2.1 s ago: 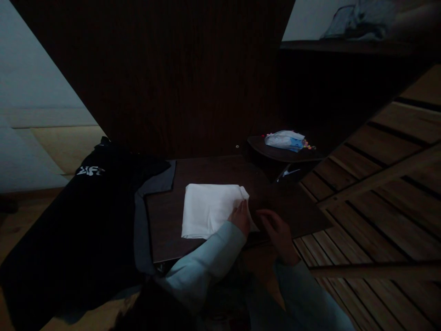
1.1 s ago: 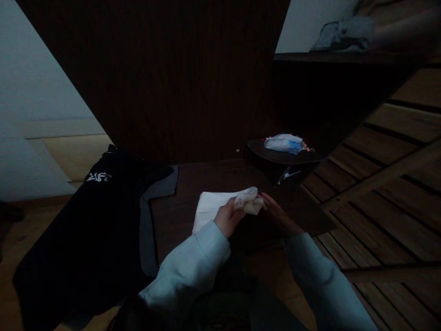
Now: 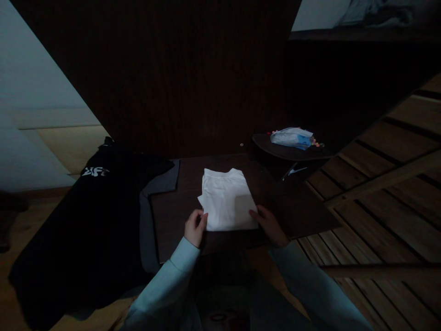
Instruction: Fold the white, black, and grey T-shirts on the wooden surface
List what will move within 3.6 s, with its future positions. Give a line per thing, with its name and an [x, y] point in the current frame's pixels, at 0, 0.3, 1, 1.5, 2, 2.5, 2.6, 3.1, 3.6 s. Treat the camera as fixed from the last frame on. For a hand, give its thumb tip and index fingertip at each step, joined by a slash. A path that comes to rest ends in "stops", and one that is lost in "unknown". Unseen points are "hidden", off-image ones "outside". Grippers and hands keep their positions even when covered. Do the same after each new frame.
white T-shirt: [227, 200] [228, 203] [223, 202] [226, 206] [226, 205] [241, 185] [246, 177] [245, 172] [250, 171]
left hand: [206, 216]/[204, 221] [205, 221]/[203, 228] [219, 204]/[213, 190] [201, 221]/[196, 205] [202, 238]/[211, 224] [206, 234]/[210, 222] [206, 235]/[210, 223] [208, 241]/[213, 228] [176, 252]/[184, 240]
right hand: [249, 213]/[249, 215] [252, 218]/[252, 223] [224, 196]/[226, 185] [252, 204]/[254, 196] [240, 203]/[243, 193] [250, 176]/[246, 173] [256, 171]/[252, 168] [244, 167]/[248, 161] [220, 169]/[224, 162]

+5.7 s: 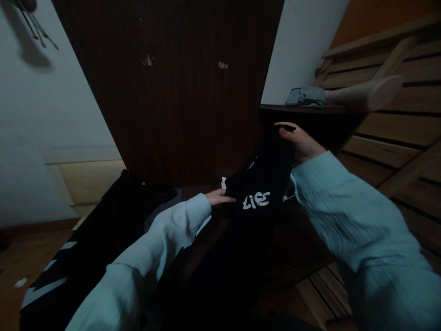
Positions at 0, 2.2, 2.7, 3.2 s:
black T-shirt with white and yellow print: [241, 234] hidden [184, 131] [195, 215]

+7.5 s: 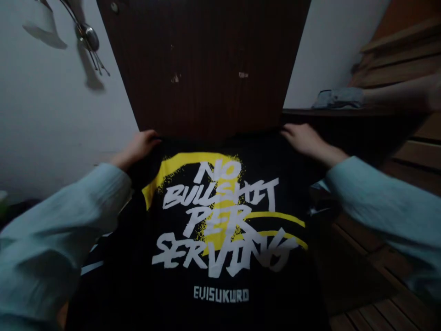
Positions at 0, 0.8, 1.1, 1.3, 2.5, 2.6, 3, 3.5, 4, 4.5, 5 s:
black T-shirt with white and yellow print: [217, 234] [217, 239] [216, 240] [218, 243] [223, 252] [221, 250] [223, 247] [221, 246] [221, 246] [221, 243] [219, 246]
right hand: [281, 134]/[280, 134] [248, 188]/[248, 184] [277, 251]/[281, 256] [275, 266]/[280, 270] [301, 282]/[300, 282] [302, 279]/[304, 282] [272, 214]/[275, 214] [256, 188]/[257, 189] [246, 189]/[248, 186] [211, 188]/[214, 193] [203, 197]/[206, 196]

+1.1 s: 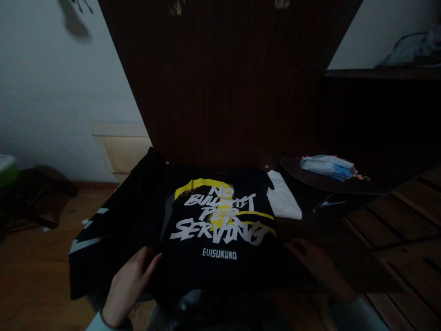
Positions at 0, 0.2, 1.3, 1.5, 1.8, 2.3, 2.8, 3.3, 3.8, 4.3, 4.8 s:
black T-shirt with white and yellow print: [219, 225] [221, 228] [225, 237] [224, 236] [225, 230] [223, 229] [223, 229] [223, 227] [220, 228] [222, 229] [228, 226]
left hand: [161, 253]/[156, 257] [165, 259]/[156, 254] [161, 307]/[163, 310] [154, 287]/[156, 287] [173, 188]/[166, 184] [167, 172]/[165, 176] [163, 171]/[164, 171] [205, 178]/[203, 171] [193, 200]/[195, 199] [186, 203]/[191, 198] [218, 215]/[222, 210]
right hand: [283, 242]/[286, 246] [279, 255]/[283, 258] [308, 277]/[304, 274] [309, 275]/[309, 275] [285, 205]/[286, 204] [267, 173]/[268, 174] [256, 173]/[259, 170] [216, 169]/[219, 175] [207, 178]/[211, 177] [211, 185]/[212, 184] [275, 176]/[279, 176]

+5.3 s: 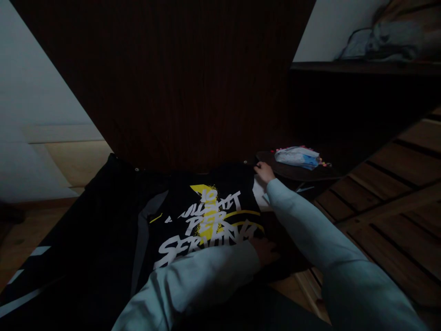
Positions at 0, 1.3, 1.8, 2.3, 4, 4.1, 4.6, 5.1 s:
black T-shirt with white and yellow print: [210, 237] [215, 236] [210, 240] [207, 241] [202, 236] [204, 229] [204, 217] [203, 212]
left hand: [272, 257]/[279, 257] [211, 185]/[211, 183] [177, 219]/[177, 214] [130, 320]/[127, 320] [120, 266]/[122, 261] [130, 250]/[129, 245] [144, 221]/[138, 225] [141, 262]/[141, 257]
right hand: [254, 167]/[253, 168] [232, 199]/[232, 201] [263, 213]/[261, 213] [268, 251]/[271, 243] [287, 245]/[276, 234] [273, 235]/[266, 226] [260, 207]/[266, 216] [269, 234]/[270, 233]

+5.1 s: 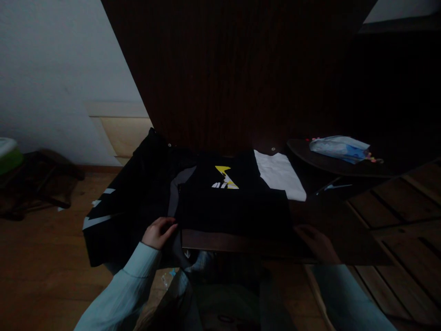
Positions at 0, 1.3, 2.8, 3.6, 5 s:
black T-shirt with white and yellow print: [229, 196] [228, 198] [230, 214] [230, 208] [230, 228]
left hand: [175, 225]/[174, 223] [176, 229]/[179, 228] [176, 214]/[172, 209] [180, 197]/[176, 197] [158, 255]/[163, 246]
right hand: [294, 229]/[294, 230] [295, 235]/[293, 234] [289, 209]/[286, 205] [280, 202]/[289, 201] unknown

